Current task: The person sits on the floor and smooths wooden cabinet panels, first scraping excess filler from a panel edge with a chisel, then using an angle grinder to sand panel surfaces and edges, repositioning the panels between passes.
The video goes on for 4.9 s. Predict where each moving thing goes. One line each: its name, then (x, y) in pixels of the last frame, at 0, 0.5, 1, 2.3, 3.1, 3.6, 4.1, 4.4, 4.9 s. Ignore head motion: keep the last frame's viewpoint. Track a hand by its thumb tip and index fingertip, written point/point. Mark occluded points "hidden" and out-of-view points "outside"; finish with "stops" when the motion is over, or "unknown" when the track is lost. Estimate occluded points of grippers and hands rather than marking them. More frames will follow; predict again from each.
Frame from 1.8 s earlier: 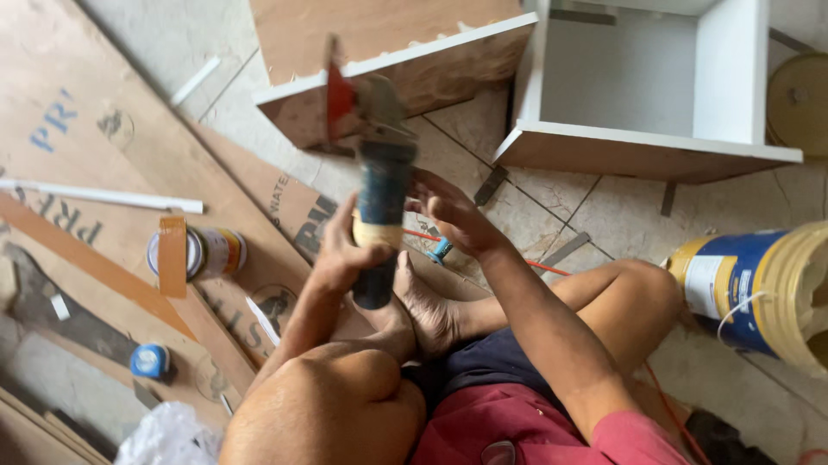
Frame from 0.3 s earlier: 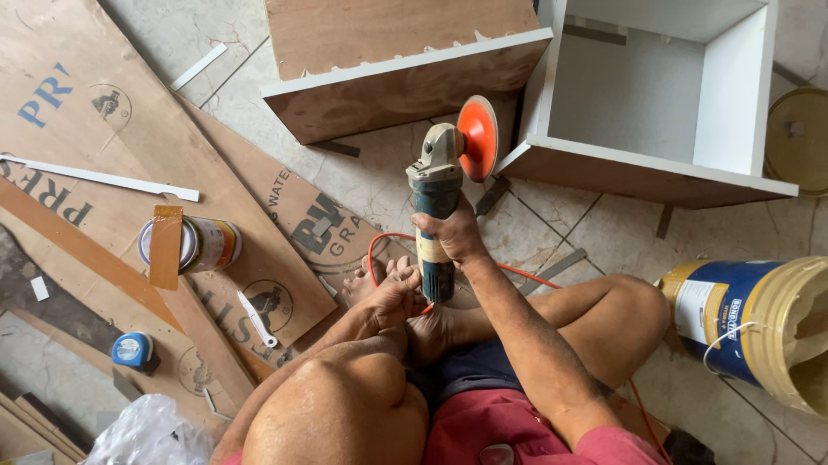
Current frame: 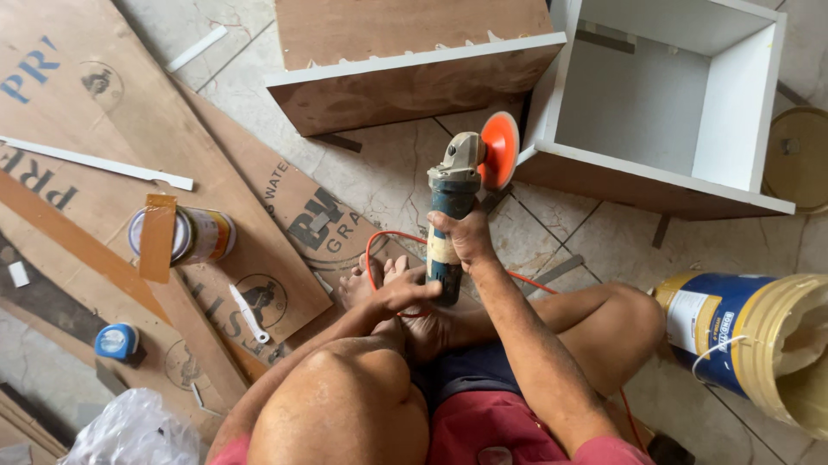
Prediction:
blue angle grinder with orange disc: (454, 203) (470, 201) (462, 203) (459, 205) (460, 206) (471, 202) (478, 204) (480, 203) (460, 203)
left hand: (439, 294)/(442, 270) (464, 263)/(467, 232) (452, 266)/(455, 239) (446, 263)/(449, 240) (445, 265)/(449, 240) (464, 268)/(466, 240) (473, 270)/(470, 238) (477, 271)/(472, 240) (461, 269)/(458, 239)
right hand: (432, 215)/(442, 193) (448, 207)/(454, 204) (439, 207)/(446, 209) (439, 205)/(444, 213) (438, 207)/(443, 213) (447, 211)/(453, 210) (458, 213)/(467, 200) (461, 213)/(471, 200) (440, 215)/(446, 210)

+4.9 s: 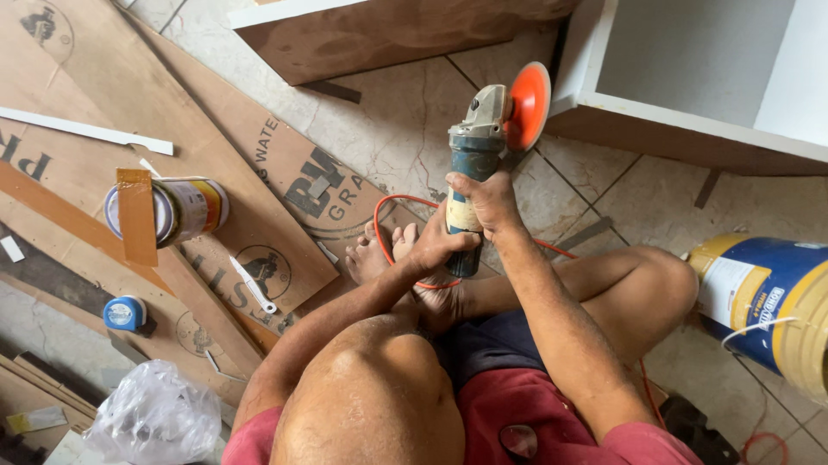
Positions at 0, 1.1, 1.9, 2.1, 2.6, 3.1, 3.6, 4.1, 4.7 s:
blue angle grinder with orange disc: (476, 163) (490, 161) (505, 162) (493, 158) (444, 171) (420, 174) (454, 165) (490, 164) (496, 160)
left hand: (475, 239)/(472, 202) (486, 237)/(483, 199) (503, 238)/(499, 193) (494, 238)/(488, 196) (445, 253)/(446, 207) (429, 248)/(432, 207) (456, 244)/(449, 204) (485, 238)/(479, 200) (489, 235)/(485, 198)
right hand: (453, 179)/(460, 171) (465, 176)/(473, 167) (484, 175)/(494, 156) (468, 176)/(476, 165) (499, 195)/(510, 172) (611, 113)/(590, 105) (506, 207)/(521, 199) (466, 181)/(472, 173) (472, 179)/(477, 171)

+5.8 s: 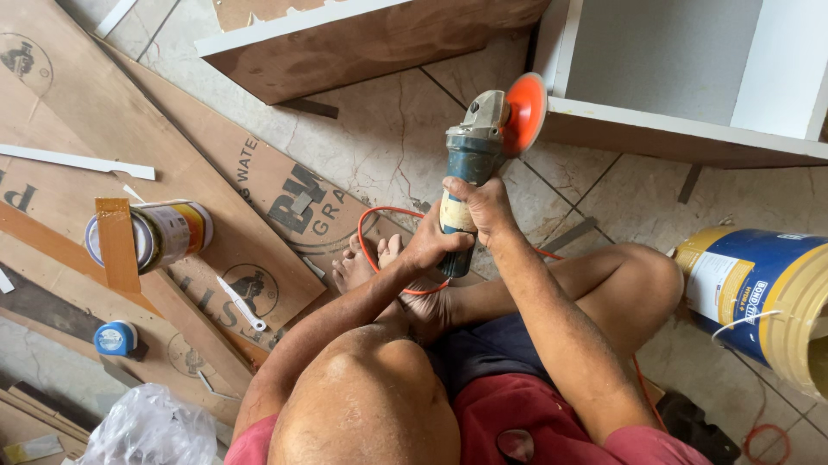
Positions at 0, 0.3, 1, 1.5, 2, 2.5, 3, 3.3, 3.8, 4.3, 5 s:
blue angle grinder with orange disc: (474, 165) (473, 162) (427, 174) (417, 178) (423, 181) (425, 182) (446, 175) (472, 170) (476, 165) (478, 166) (469, 169)
left hand: (469, 240)/(464, 204) (469, 238)/(465, 202) (430, 251)/(430, 210) (423, 252)/(424, 214) (427, 254)/(430, 215) (428, 255)/(431, 216) (449, 248)/(450, 212) (467, 243)/(467, 206) stops
right hand: (448, 183)/(455, 180) (447, 182)/(454, 177) (476, 208)/(485, 174) (574, 112)/(562, 105) (568, 113)/(551, 104) (565, 105)/(560, 103) (522, 205)/(520, 195) (457, 193)/(456, 181) (455, 187)/(463, 171) (457, 187)/(464, 171) (450, 190)/(457, 177)

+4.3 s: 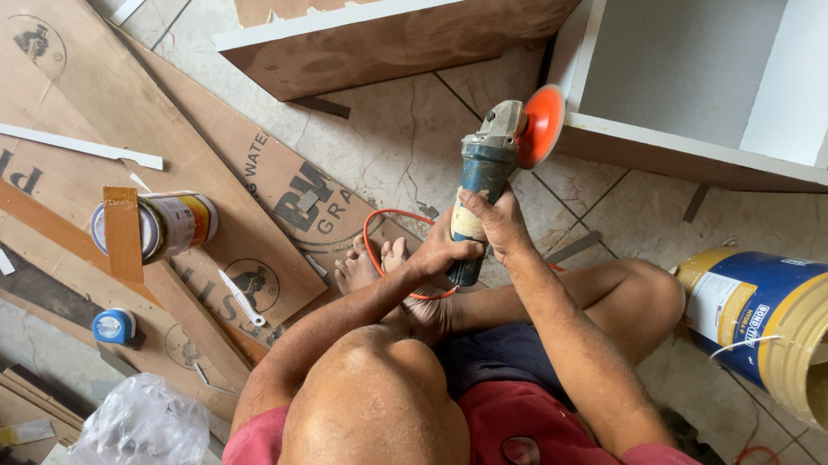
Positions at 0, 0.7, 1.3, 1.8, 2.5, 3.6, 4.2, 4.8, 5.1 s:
blue angle grinder with orange disc: (486, 174) (477, 177) (428, 190) (426, 192) (389, 188) (363, 126) (590, 218) (619, 285) (600, 277)
white-lined wooden drawer: (704, 78) (704, 78) (704, 78) (704, 78) (707, 62) (625, 123) stops
left hand: (478, 247)/(479, 209) (474, 248)/(473, 211) (429, 263)/(433, 222) (427, 266)/(429, 224) (397, 261)/(407, 227) (379, 221)/(364, 165) (474, 283)/(537, 191) (557, 342)/(555, 288) (550, 338)/(543, 284)
right hand: (465, 194)/(472, 179) (457, 196)/(465, 184) (567, 151)/(559, 127) (579, 135)/(585, 116) (617, 149)/(631, 130) (392, 229)/(411, 167) (576, 248)/(566, 190) (637, 318)/(612, 265) (616, 297)/(592, 256)

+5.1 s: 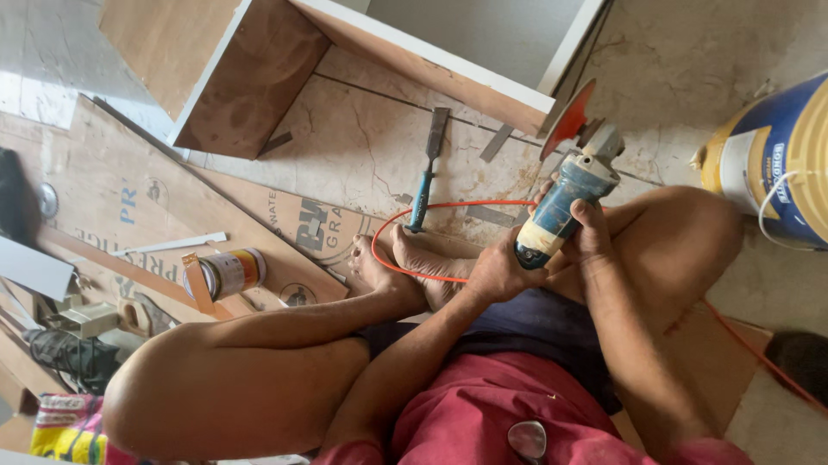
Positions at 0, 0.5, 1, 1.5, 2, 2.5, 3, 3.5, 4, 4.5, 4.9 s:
blue angle grinder with orange disc: (571, 194) (577, 204) (580, 202) (580, 202) (580, 205) (578, 202) (575, 201) (576, 202) (595, 209) (602, 212) (575, 216)
left hand: (546, 275)/(528, 225) (563, 284)/(541, 242) (565, 281)/(545, 237) (569, 282)/(547, 239) (562, 283)/(540, 238) (559, 282)/(539, 237) (560, 282)/(537, 236) (562, 283)/(540, 241) (531, 197)/(518, 172) (538, 104)/(527, 110) (506, 161)/(502, 167)
right hand: (575, 206)/(556, 177) (585, 210)/(562, 189) (588, 204)/(562, 183) (589, 205)/(563, 185) (584, 209)/(560, 186) (581, 209)/(559, 186) (579, 209)/(556, 187) (581, 213)/(558, 190) (606, 214)/(583, 183) (623, 220)/(591, 182) (591, 217)/(560, 184)

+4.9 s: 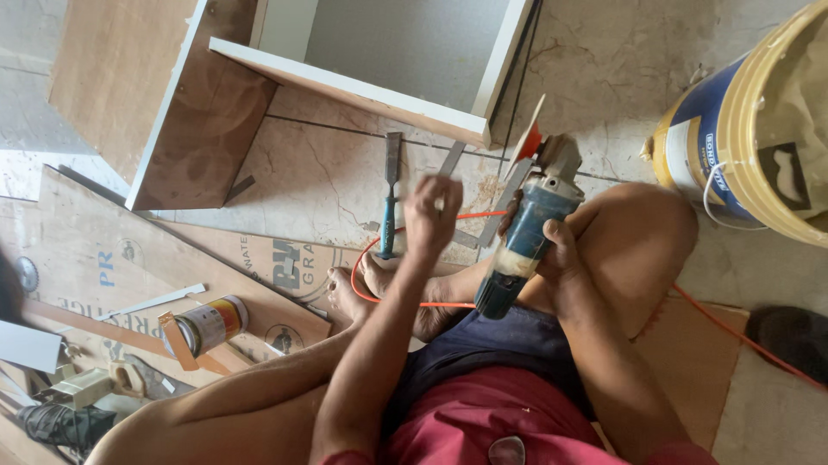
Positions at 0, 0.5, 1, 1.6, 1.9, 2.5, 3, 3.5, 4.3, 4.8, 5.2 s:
blue angle grinder with orange disc: (534, 225) (521, 221) (518, 218) (523, 215) (521, 213) (551, 213) (555, 213) (528, 219) (516, 215) stops
left hand: (460, 179)/(458, 185) (516, 289)/(486, 225) (513, 290)/(484, 227) (519, 288)/(486, 226) (521, 286)/(485, 225) (474, 167)/(462, 144) (483, 124)/(472, 131) (472, 190)/(464, 181) (517, 285)/(481, 222) stops
right hand: (548, 226)/(517, 194) (523, 232)/(503, 204) (520, 230)/(500, 204) (527, 227)/(504, 204) (525, 224)/(503, 203) (571, 213)/(544, 178) (577, 216)/(542, 181) (540, 225)/(512, 194) (515, 233)/(495, 208) stops

